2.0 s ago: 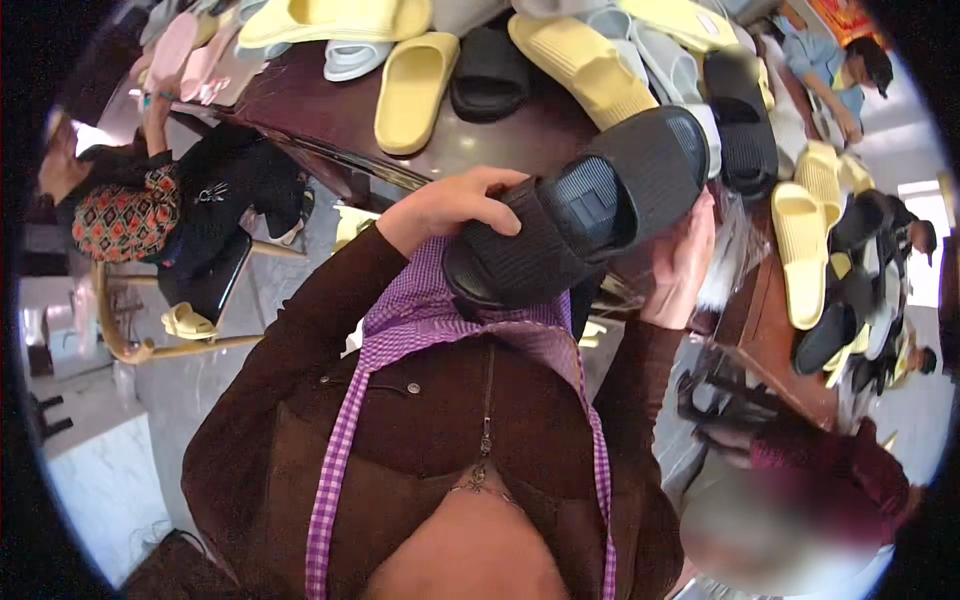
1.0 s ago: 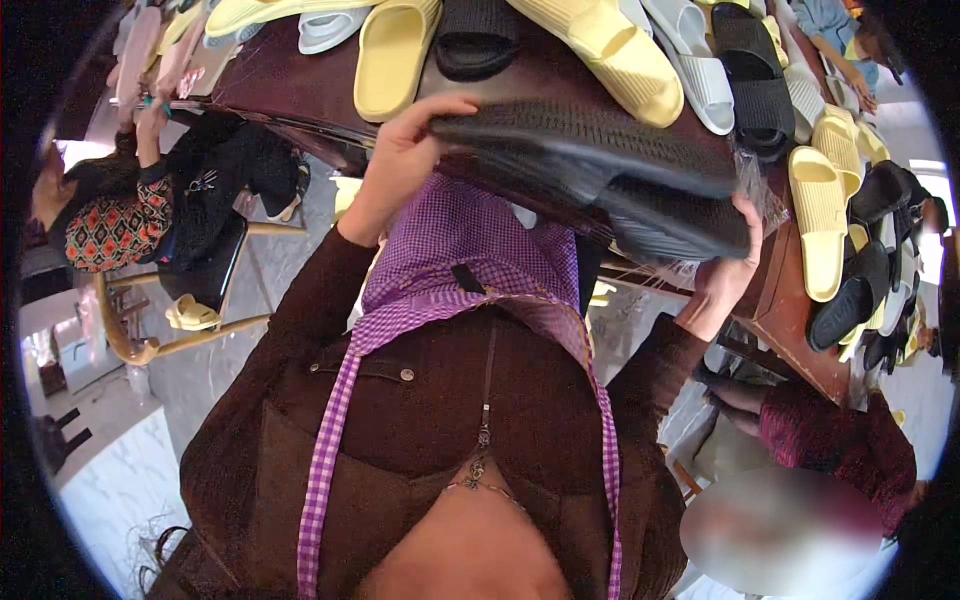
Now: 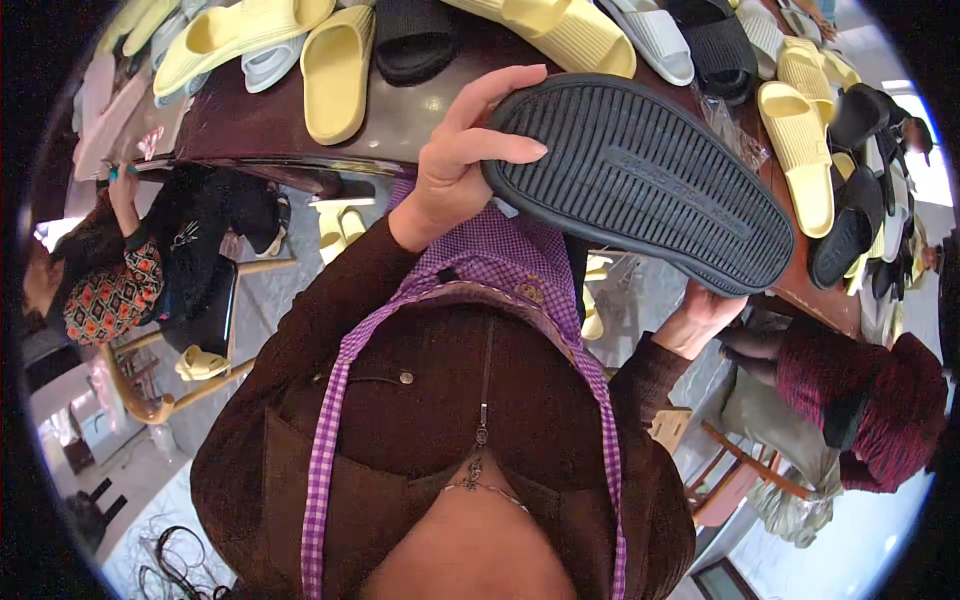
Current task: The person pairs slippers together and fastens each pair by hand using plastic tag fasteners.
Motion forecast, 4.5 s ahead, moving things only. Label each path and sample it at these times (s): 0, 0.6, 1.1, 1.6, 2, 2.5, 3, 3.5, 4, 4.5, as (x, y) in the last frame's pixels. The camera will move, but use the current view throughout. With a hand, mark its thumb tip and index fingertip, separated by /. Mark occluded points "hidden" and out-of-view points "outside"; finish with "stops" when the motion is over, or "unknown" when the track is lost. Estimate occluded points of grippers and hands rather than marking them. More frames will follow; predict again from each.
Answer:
black slide slipper: (639, 177) (577, 147) (500, 101) (444, 70) (510, 94) (482, 183) (470, 158) (488, 156) (484, 121) (484, 121)
black slide slipper: (662, 235) (673, 229) (660, 144) (660, 145) (635, 129) stops
left hand: (534, 159)/(550, 149) (434, 143)/(447, 112) (374, 112)/(379, 87) outside outside (526, 76)/(527, 41) (487, 114)/(526, 80) (525, 117)/(552, 82) (682, 273)/(696, 265) (651, 184)/(658, 189)
right hand: (754, 267)/(748, 233) (733, 241)/(732, 210) (705, 178)/(702, 163) (737, 92)/(733, 94) (718, 99)/(718, 88) (615, 259)/(608, 240) (624, 256)/(618, 238) (685, 292)/(689, 275) (720, 345)/(719, 319) (685, 186)/(685, 164)

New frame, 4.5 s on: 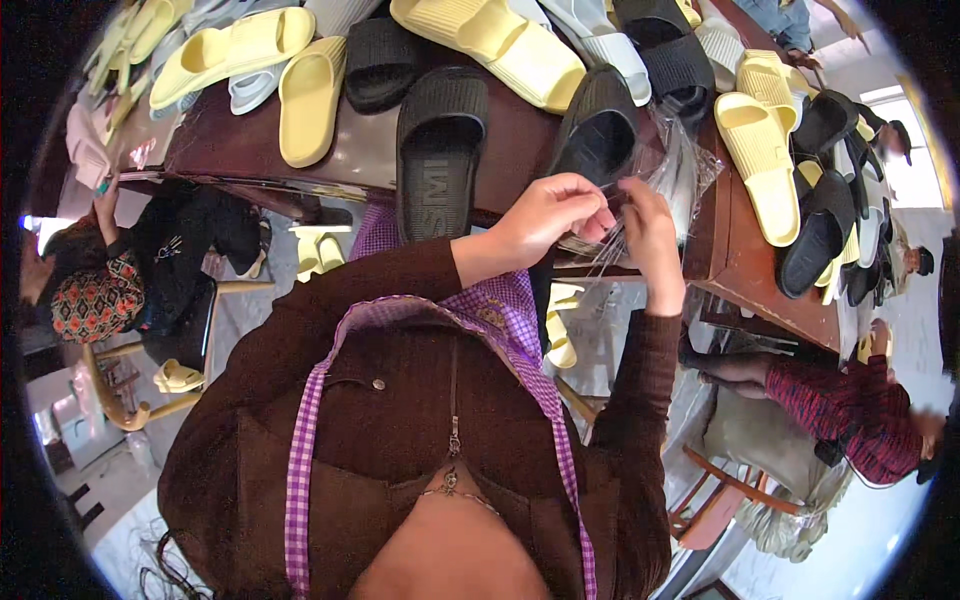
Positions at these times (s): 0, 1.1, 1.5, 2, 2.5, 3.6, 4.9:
black slide slipper: (439, 156) (439, 156) (439, 156) (439, 156) (439, 156) (448, 174) (445, 167)
black slide slipper: (591, 141) (591, 141) (591, 141) (564, 153) (443, 211) stops
thin clear plastic tag fastener: (612, 195) (553, 213) (547, 227) (573, 148) (595, 127) (504, 114) (488, 80)
left hand: (597, 201)/(606, 205) (543, 221)/(542, 233) (486, 242)/(480, 233) (536, 179)/(526, 177) (538, 168)/(531, 166) (475, 151)/(479, 141) (471, 158)/(479, 145)
right hand: (639, 203)/(638, 181) (574, 213)/(561, 191) (609, 216)/(607, 208) (612, 147)/(604, 133) (651, 98)/(652, 100) (517, 92)/(517, 90) (495, 64)/(496, 65)

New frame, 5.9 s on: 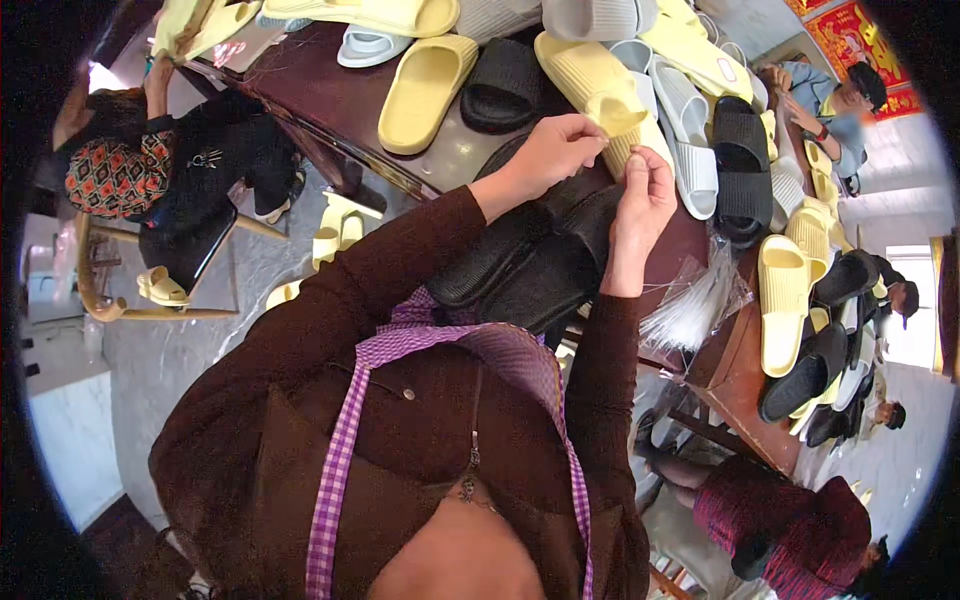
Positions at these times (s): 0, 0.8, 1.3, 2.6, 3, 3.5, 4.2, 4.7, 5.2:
thin clear plastic tag fastener: (619, 144) (603, 153) (604, 158) (605, 160) (603, 158) (598, 157) (599, 157) (599, 159) (610, 161)
right hand: (635, 156)/(633, 150) (608, 166)/(606, 164) (609, 166)/(608, 166) (613, 168)/(611, 167) (612, 168)/(610, 169) (605, 168)/(604, 170) (604, 168)/(603, 169) (606, 167)/(604, 171) (619, 168)/(619, 166)

